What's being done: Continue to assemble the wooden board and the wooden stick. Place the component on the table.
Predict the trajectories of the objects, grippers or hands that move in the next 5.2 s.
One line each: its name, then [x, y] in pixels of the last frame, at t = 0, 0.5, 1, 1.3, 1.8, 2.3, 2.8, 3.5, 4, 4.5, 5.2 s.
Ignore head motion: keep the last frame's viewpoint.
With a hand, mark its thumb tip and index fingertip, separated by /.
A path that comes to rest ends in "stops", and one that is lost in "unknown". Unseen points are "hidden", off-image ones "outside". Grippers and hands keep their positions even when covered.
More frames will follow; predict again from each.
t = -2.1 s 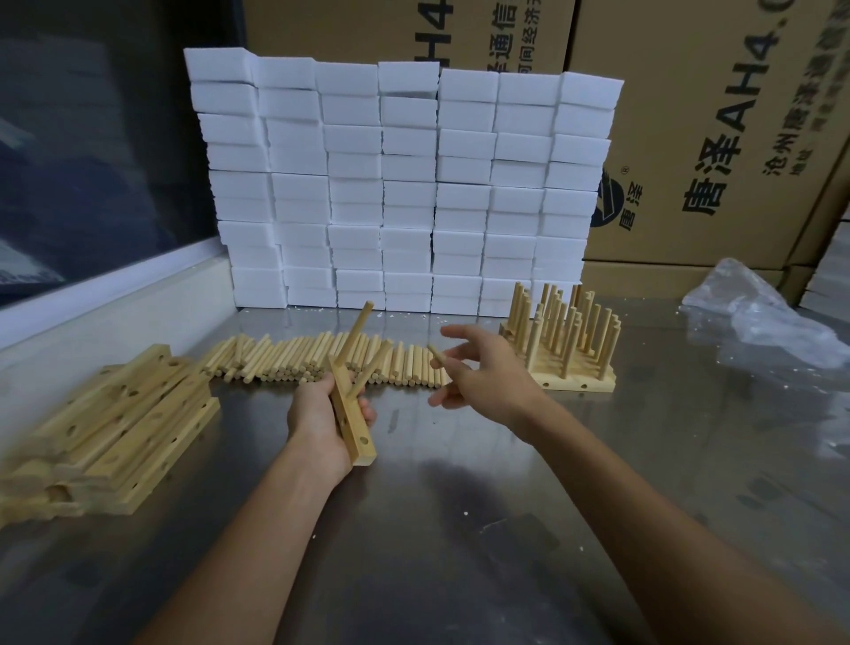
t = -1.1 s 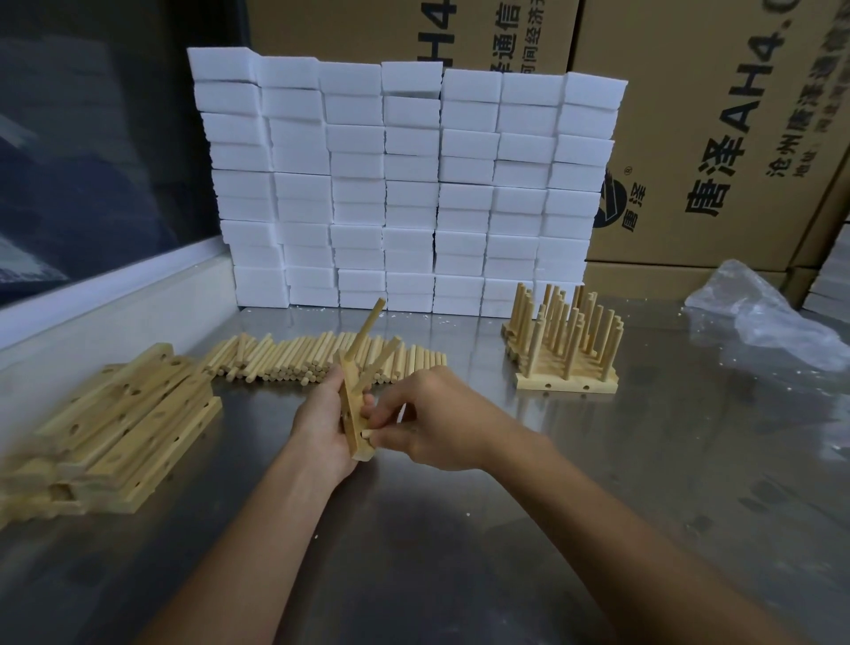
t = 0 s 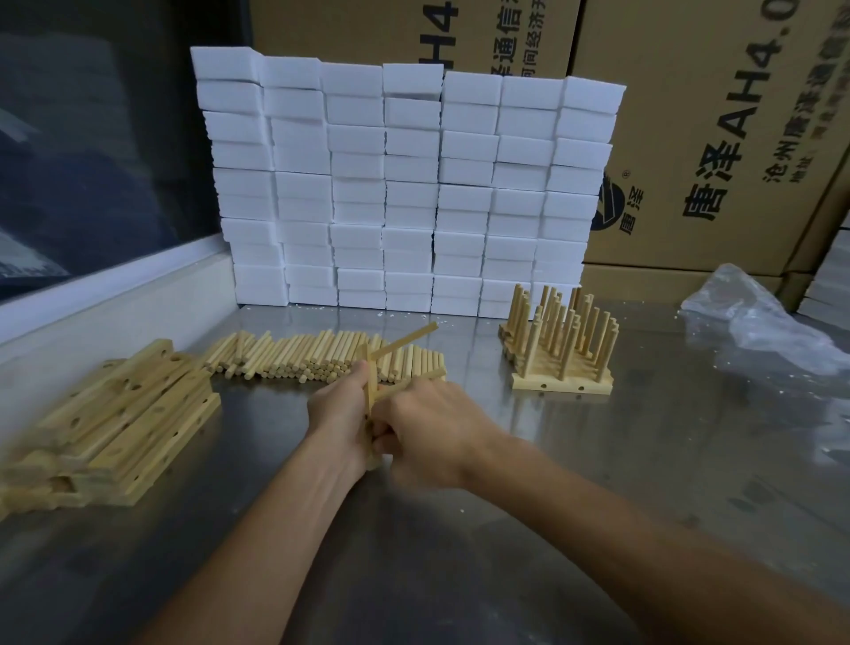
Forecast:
wooden board with two pegs: [371, 399] [370, 402] [356, 402] [366, 394] [420, 390] [443, 415] [438, 414] [548, 394] [548, 389] [566, 394] [566, 394]
wooden stick: hidden hidden [403, 415] [432, 396] [479, 362] [494, 372] [501, 374] [610, 366] stops
left hand: [370, 358]/[378, 378] [371, 356]/[380, 374] [346, 353]/[362, 370] [342, 359]/[365, 367] [383, 380]/[376, 361] [408, 404]/[399, 407] [407, 406]/[396, 393] [396, 404]/[384, 393] [396, 404]/[390, 401] [281, 391]/[247, 375] [246, 409]/[251, 397]
right hand: [391, 446]/[391, 437] [386, 441]/[391, 433] [369, 418]/[395, 411] [401, 405]/[425, 400] [472, 356]/[484, 346] [486, 382]/[498, 372] [415, 423]/[431, 409] [525, 400]/[549, 399] [534, 391]/[544, 396] [478, 403]/[483, 415] [478, 405]/[483, 418]

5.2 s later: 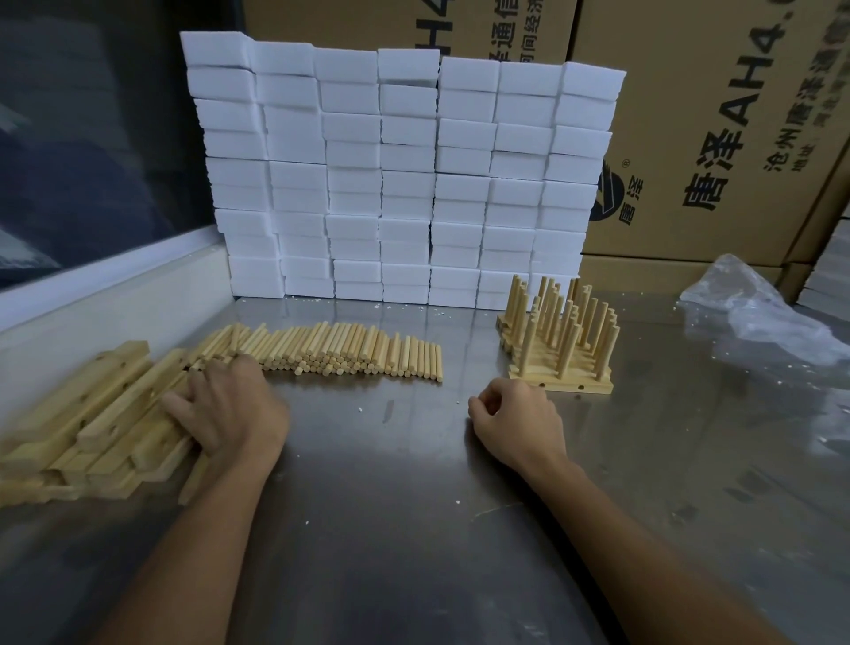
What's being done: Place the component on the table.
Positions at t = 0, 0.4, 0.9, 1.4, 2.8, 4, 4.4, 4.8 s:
wooden board with holes: [194, 479] [194, 475] [237, 440] [341, 413] [354, 418] [352, 420] [375, 404] [384, 400]
wooden stick: hidden hidden [439, 361] [439, 361] [470, 324] [463, 345] [433, 350] [431, 352]
left hand: [242, 401]/[246, 388] [274, 401]/[264, 388] [295, 344]/[291, 319] [344, 347]/[342, 345] [370, 354]/[372, 360] [366, 355]/[368, 361] [373, 349]/[390, 345] [393, 348]/[403, 339]
right hand: [474, 396]/[480, 408] [475, 396]/[481, 410] [463, 390]/[473, 379] [429, 373]/[449, 380] [469, 315]/[468, 300] [450, 332]/[442, 345] [419, 347]/[422, 349] [413, 347]/[416, 334]

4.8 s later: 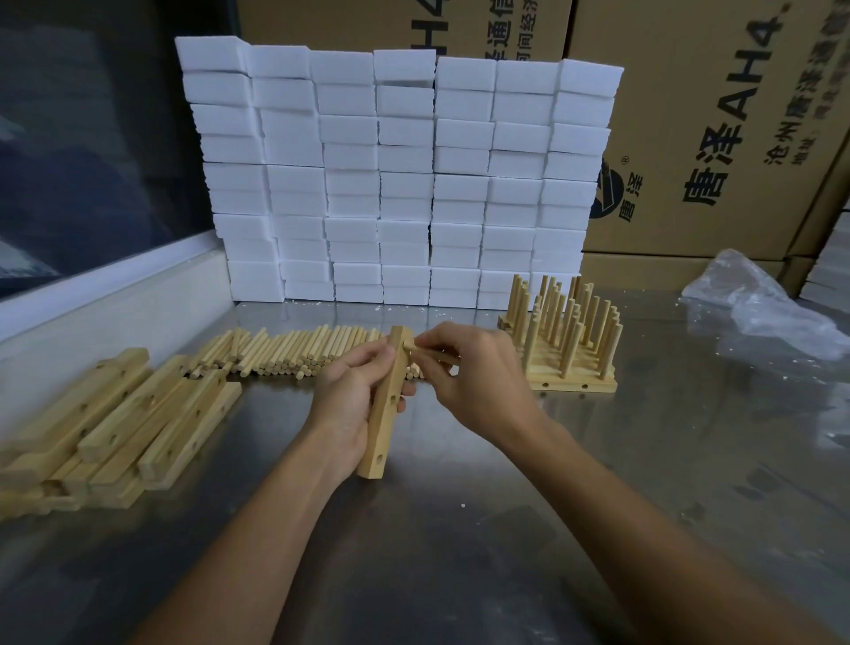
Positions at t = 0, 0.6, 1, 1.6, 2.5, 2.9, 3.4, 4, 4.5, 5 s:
wooden board with holes: [386, 403] [389, 405] [389, 401] [388, 410] [359, 407] stops
wooden stick: [433, 354] [429, 350] [428, 348] [429, 353] [383, 328] stops
wooden stick: [439, 362] [439, 362] [439, 362] [439, 362] [439, 362] [439, 362] [452, 387] [436, 352] [446, 350] [447, 345]
left hand: [395, 350]/[405, 341] [412, 354]/[420, 339] [410, 349]/[417, 342] [406, 357]/[410, 349] [351, 355]/[367, 363] stops
right hand: [415, 349]/[417, 336] [427, 347]/[427, 357] [427, 347]/[428, 358] [423, 352]/[425, 364] [419, 395]/[432, 370] [414, 390]/[431, 376] [480, 400]/[479, 385] [456, 303]/[458, 326] [448, 361]/[450, 308] [434, 330]/[436, 339]

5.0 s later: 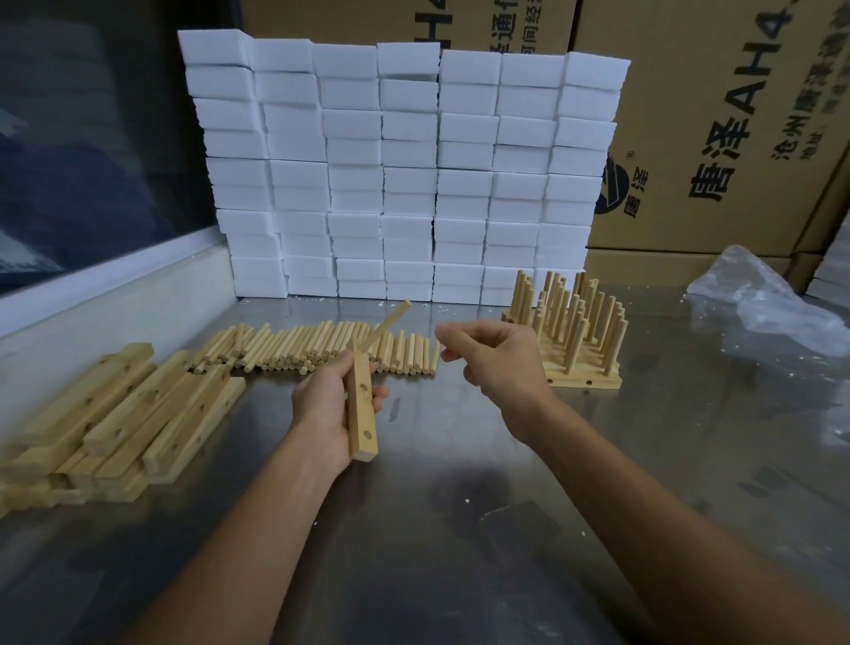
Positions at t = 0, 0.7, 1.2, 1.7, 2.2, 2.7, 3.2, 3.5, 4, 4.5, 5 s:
wooden board with holes: [361, 403] [371, 400] [384, 407] [391, 405] [394, 403] [397, 396] [363, 394] [369, 389] [349, 391] stops
wooden stick: [386, 324] [410, 324] [432, 339] [442, 338] [443, 337] [442, 338] [405, 333] [410, 328] [370, 322] stops
wooden stick: [452, 340] [402, 387] hidden hidden hidden [414, 383] [406, 377] [410, 367] [383, 350] [386, 352] [378, 347]
wooden stick: hidden hidden hidden hidden hidden hidden hidden hidden [435, 352] [443, 364] [452, 370]
left hand: [354, 349]/[370, 360] [370, 344]/[384, 353] [389, 348]/[396, 357] [396, 346]/[400, 347] [397, 343]/[400, 345] [399, 336]/[400, 337] [360, 340]/[360, 339] [372, 350]/[373, 338] [342, 350]/[348, 352] stops
right hand: [439, 325]/[440, 334] [385, 388]/[385, 386] [414, 398]/[404, 395] [415, 391]/[406, 386] [415, 385]/[416, 395] [417, 377]/[421, 396] [411, 370]/[413, 377] [417, 361]/[421, 354] [411, 373]/[426, 350] [454, 375]/[461, 382] [464, 362]/[457, 357]

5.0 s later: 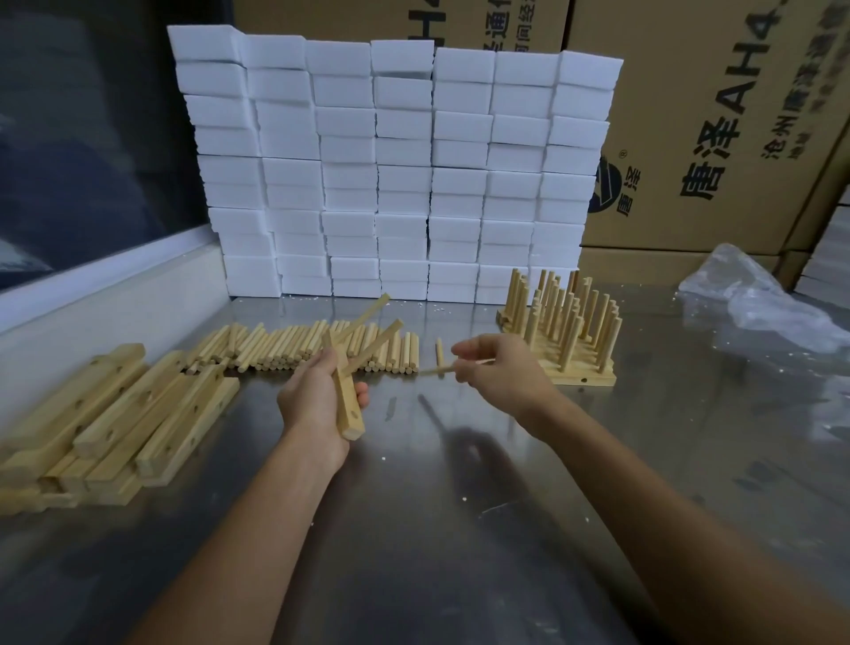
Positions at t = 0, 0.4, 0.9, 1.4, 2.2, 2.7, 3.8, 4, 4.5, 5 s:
wooden board with holes: [344, 387] [351, 389] [343, 388] [346, 387] [351, 382] [361, 376] [368, 371] [388, 373] [397, 367] [436, 385]
wooden stick: [365, 318] [374, 322] [360, 319] [365, 319] [380, 316] [399, 317] [404, 311] [389, 302] [368, 313] [400, 341]
wooden stick: [375, 346] [385, 352] [374, 347] [379, 348] [393, 349] [407, 355] [412, 356] [423, 339] [418, 321] [445, 338]
wooden stick: [449, 368] [381, 448] [393, 454] [399, 373] [388, 412] [379, 417] [432, 399] [440, 396] [466, 323] [486, 337]
left hand: [334, 349]/[339, 349] [339, 351]/[340, 348] [329, 353]/[333, 349] [335, 350]/[340, 347] [348, 341]/[356, 342] [360, 339]/[365, 335] [363, 332]/[354, 314] [369, 347]/[365, 333] [381, 367]/[376, 352] [425, 385]/[406, 371]
right hand: [461, 361]/[453, 355] [424, 381]/[419, 373] [394, 445]/[401, 439] [405, 377]/[387, 370] [374, 415]/[368, 413] [384, 411]/[388, 419] [395, 415]/[393, 418] [431, 393]/[423, 391] [412, 377]/[413, 363] [468, 401]/[440, 372]

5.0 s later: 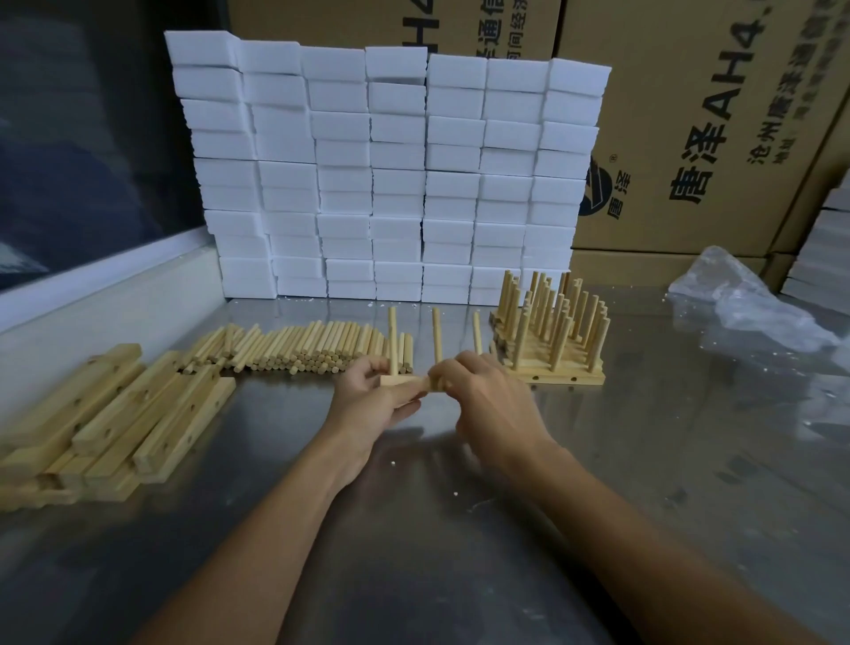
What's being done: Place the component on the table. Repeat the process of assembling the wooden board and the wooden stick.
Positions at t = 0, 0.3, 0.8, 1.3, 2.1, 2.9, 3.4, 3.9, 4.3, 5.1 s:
wooden board with holes: [428, 383] [476, 401] [528, 385] [533, 382] [537, 380] [545, 384] stops
wooden stick: [393, 340] [447, 360] [503, 351] stops
wooden stick: [437, 338] [491, 351] [546, 346] [552, 345] [552, 339] [549, 350] stops
wooden stick: [477, 336] [533, 350] [589, 348] stops
wooden board with holes: [174, 418] [174, 418] [174, 418] [174, 418] [188, 438] [400, 377] [362, 379] [345, 388] [344, 388] [353, 387]
wooden stick: hidden hidden [409, 352] [409, 352] [409, 352] [409, 352] [409, 352] [409, 352] [411, 352] [429, 345]
left hand: [417, 384]/[400, 370] [377, 371]/[370, 364] [344, 373]/[347, 366] [290, 386]/[262, 364] [259, 385]/[256, 366] [385, 336]/[370, 316] [356, 340]/[378, 353] [341, 348]/[363, 357] [343, 349]/[363, 358] [349, 348]/[369, 361]
right hand: [460, 400]/[432, 371] [506, 403]/[480, 386] [530, 385]/[532, 384] [532, 386]/[539, 381] [519, 370]/[519, 379] [412, 394]/[404, 376] [417, 390]/[407, 400] [393, 366]/[411, 339] [403, 364]/[411, 362] [442, 373]/[440, 365]

